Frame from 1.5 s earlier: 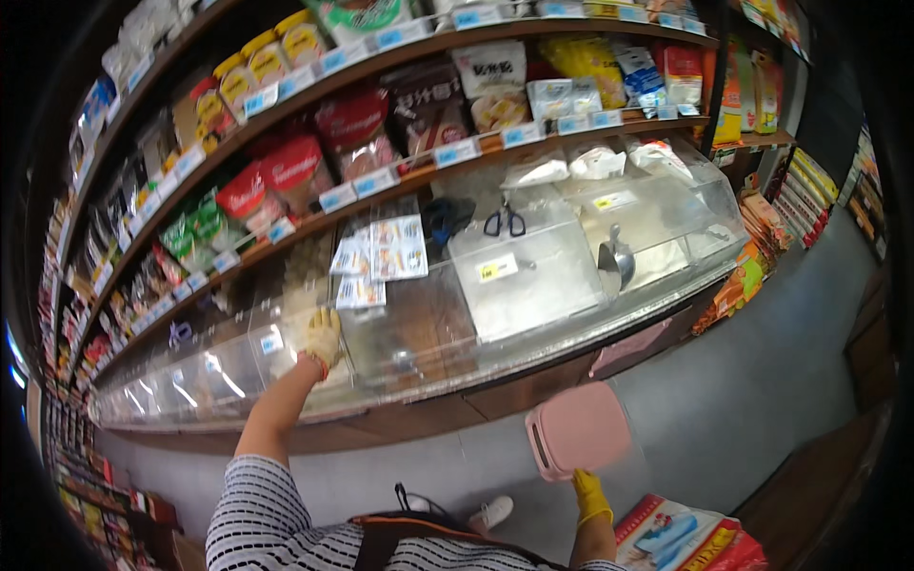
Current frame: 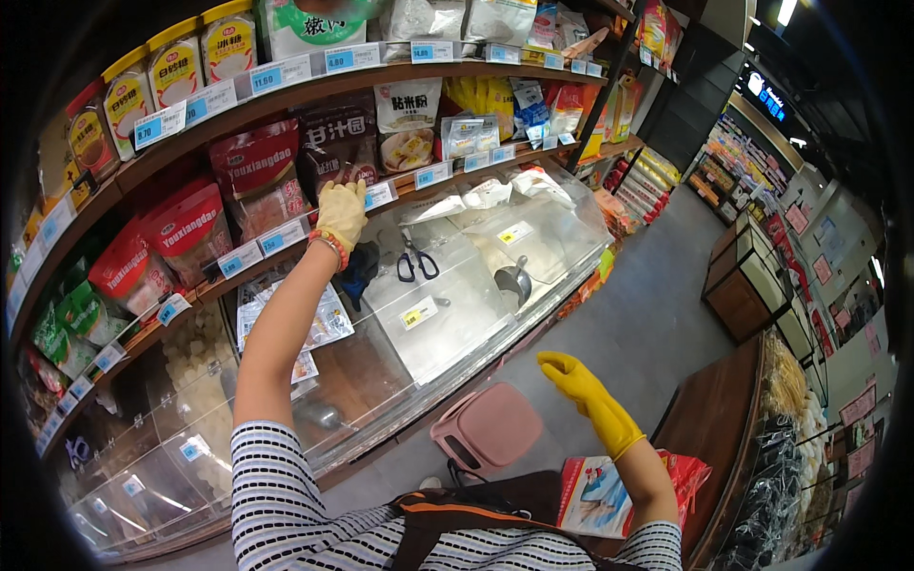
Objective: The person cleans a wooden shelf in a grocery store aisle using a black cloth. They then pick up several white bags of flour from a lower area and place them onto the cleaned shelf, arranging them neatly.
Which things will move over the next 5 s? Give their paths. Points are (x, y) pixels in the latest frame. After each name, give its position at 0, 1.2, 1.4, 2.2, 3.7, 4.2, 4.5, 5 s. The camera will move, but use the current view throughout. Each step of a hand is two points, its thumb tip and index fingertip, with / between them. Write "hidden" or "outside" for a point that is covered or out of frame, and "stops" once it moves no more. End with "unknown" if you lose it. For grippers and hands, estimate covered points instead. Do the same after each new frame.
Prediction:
black and blue cloth: (358, 268) (358, 268) (358, 268) (359, 257) (597, 126) (637, 77) (616, 64) (620, 66)
left hand: (364, 218)/(362, 182) (337, 208)/(336, 196) (334, 214)/(333, 206) (376, 284)/(352, 255) (613, 116)/(588, 118) (631, 52)/(624, 55) (624, 34)/(613, 47) (620, 25)/(618, 36)
right hand: (543, 368)/(539, 358) (546, 212)/(549, 199) (529, 215)/(525, 203) (606, 246)/(597, 240) (610, 150)/(597, 138) (643, 77)/(631, 79) (632, 81)/(616, 78) (620, 84)/(604, 72)

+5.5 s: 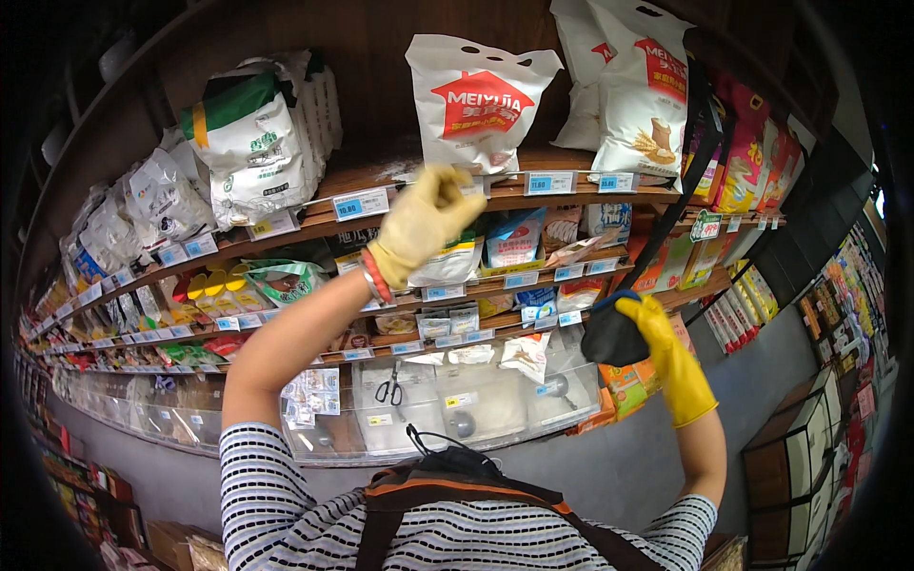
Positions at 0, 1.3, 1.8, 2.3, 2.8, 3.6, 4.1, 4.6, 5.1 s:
black and blue cloth: (614, 331) (726, 375) (651, 321) (579, 324) (573, 352) (565, 378) (586, 310) (624, 124) (574, 123)
white flour bag with red logo: (477, 108) hidden (299, 295) (280, 405) (310, 384) (337, 375) (325, 369) (321, 362) (321, 362)
right hand: (619, 301)/(611, 298) (766, 361)/(754, 348) (702, 305)/(693, 288) (621, 295)/(605, 304) (603, 321)/(590, 327) (588, 348)/(581, 355) (621, 286)/(605, 280) (625, 87)/(632, 73) (579, 76)/(590, 66)

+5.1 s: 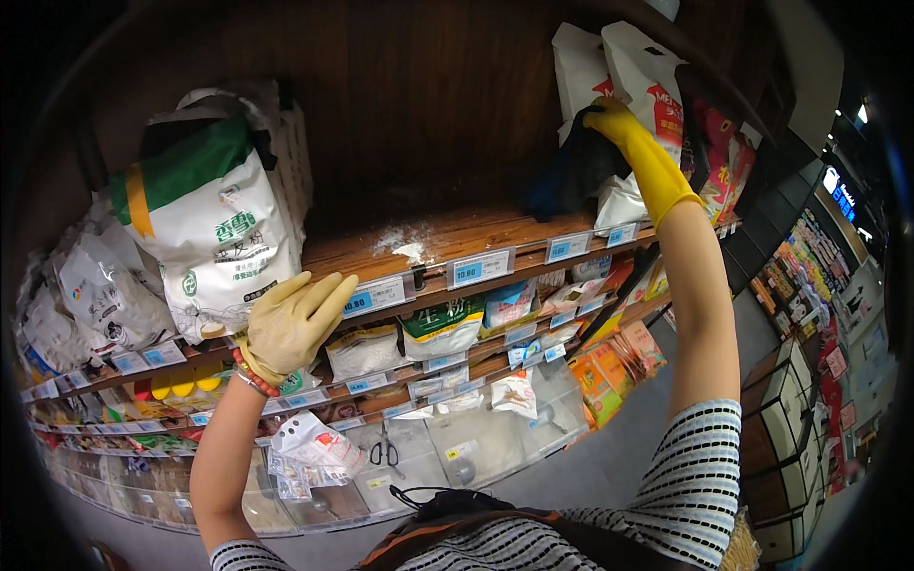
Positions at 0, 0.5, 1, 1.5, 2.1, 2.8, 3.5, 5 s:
black and blue cloth: (574, 168) (546, 201) (537, 203) (521, 210) (506, 162) (355, 191) (392, 246) (345, 246)
right hand: (584, 120)/(590, 106) (552, 191)/(552, 166) (542, 169)/(540, 148) (530, 212)/(526, 188) (506, 171)/(509, 163) (361, 186)/(357, 176) (407, 244)/(399, 251) (370, 239)/(354, 230)

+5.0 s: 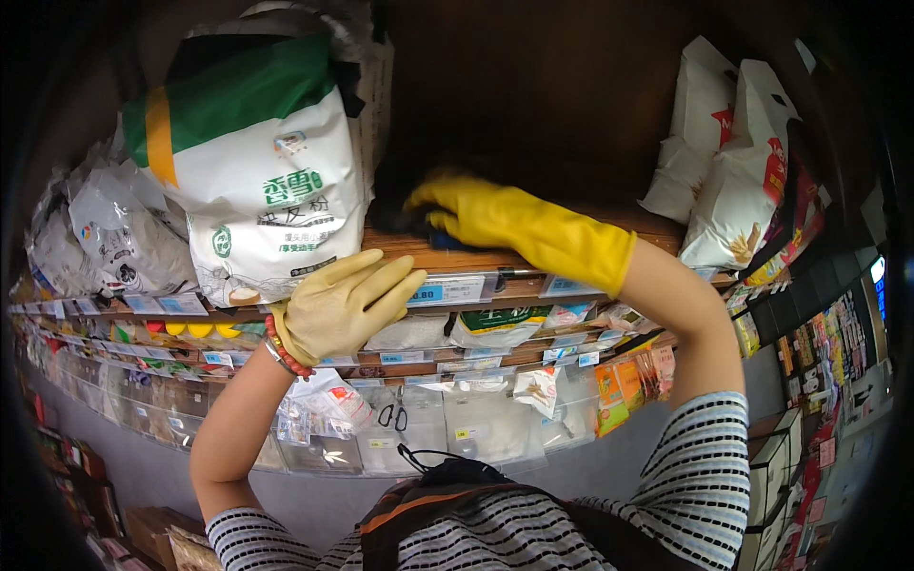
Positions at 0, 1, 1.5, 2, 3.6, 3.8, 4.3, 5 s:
black and blue cloth: (414, 210) (562, 190) (465, 154) (618, 168) (516, 124) (544, 144) (542, 203) (441, 214)
right hand: (445, 209)/(428, 194) (571, 196)/(554, 177) (460, 157)/(462, 140) (606, 165)/(607, 151) (512, 132)/(510, 123) (535, 152)/(539, 135) (533, 194)/(520, 172) (460, 223)/(437, 209)

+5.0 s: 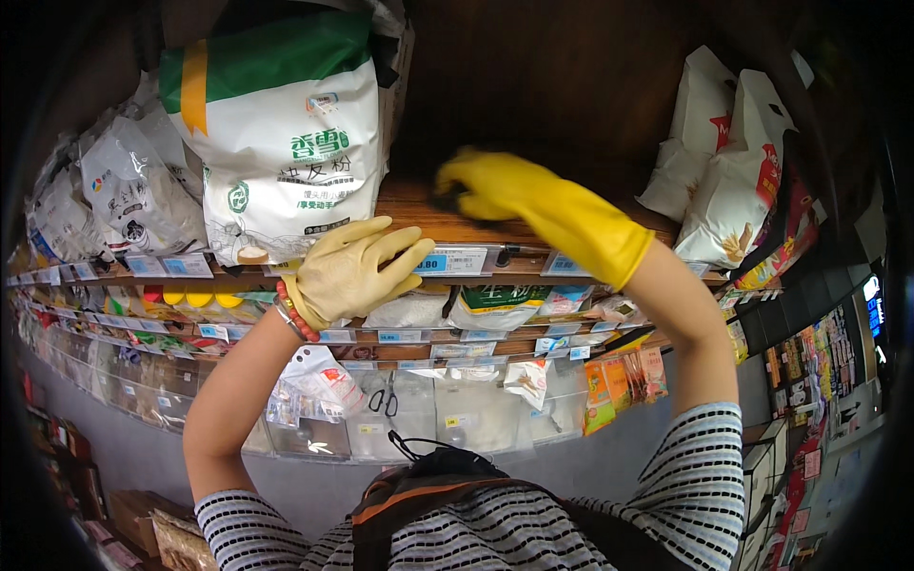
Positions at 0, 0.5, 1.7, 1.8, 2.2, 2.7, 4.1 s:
black and blue cloth: (451, 194) (535, 210) (489, 162) (469, 203) (497, 189) (444, 196) (596, 152)
right hand: (469, 204)/(448, 189) (540, 209)/(522, 193) (497, 172)/(485, 162) (487, 212)/(472, 204) (512, 194)/(499, 186) (455, 202)/(441, 190) (608, 176)/(595, 165)

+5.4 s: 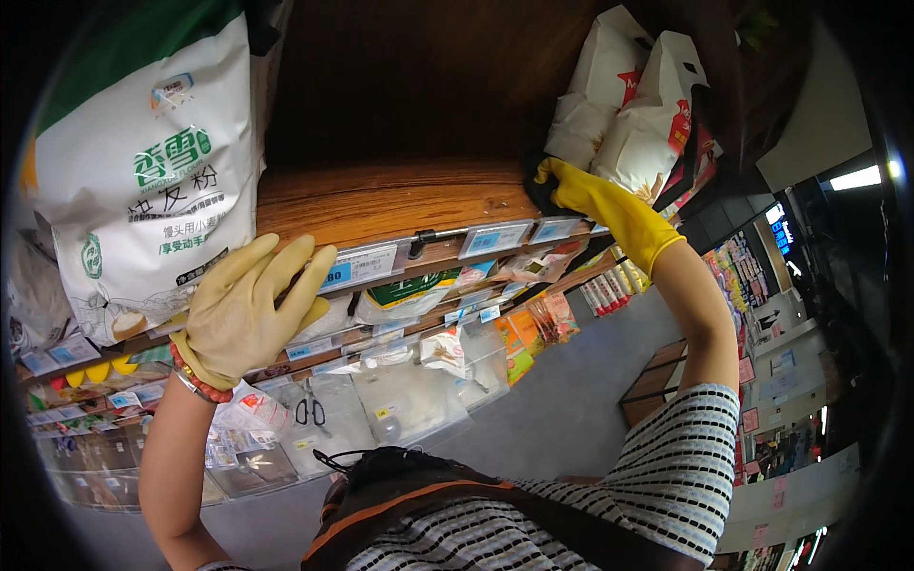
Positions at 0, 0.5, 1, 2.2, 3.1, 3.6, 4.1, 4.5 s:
black and blue cloth: (540, 186) (519, 180) (510, 174) (433, 145) (603, 266) (555, 242) (440, 260) (418, 280)
clear price tag holder with blue label: (496, 238) (496, 238) (540, 228) (525, 214) (551, 211) (555, 211) (539, 200) (537, 197)
left hand: (307, 297)/(325, 250) (370, 313)/(416, 269) (495, 246)/(529, 213) (517, 225)/(518, 215) (523, 215)/(513, 205) (533, 213)/(521, 205) (526, 198)/(509, 191) (522, 198)/(506, 193)
right hand: (535, 178)/(541, 193) (528, 193)/(514, 173) (526, 186)/(505, 167) (444, 153)/(419, 126) (614, 274)/(619, 242) (563, 244)/(575, 212) (444, 266)/(464, 222) (430, 264)/(435, 220)

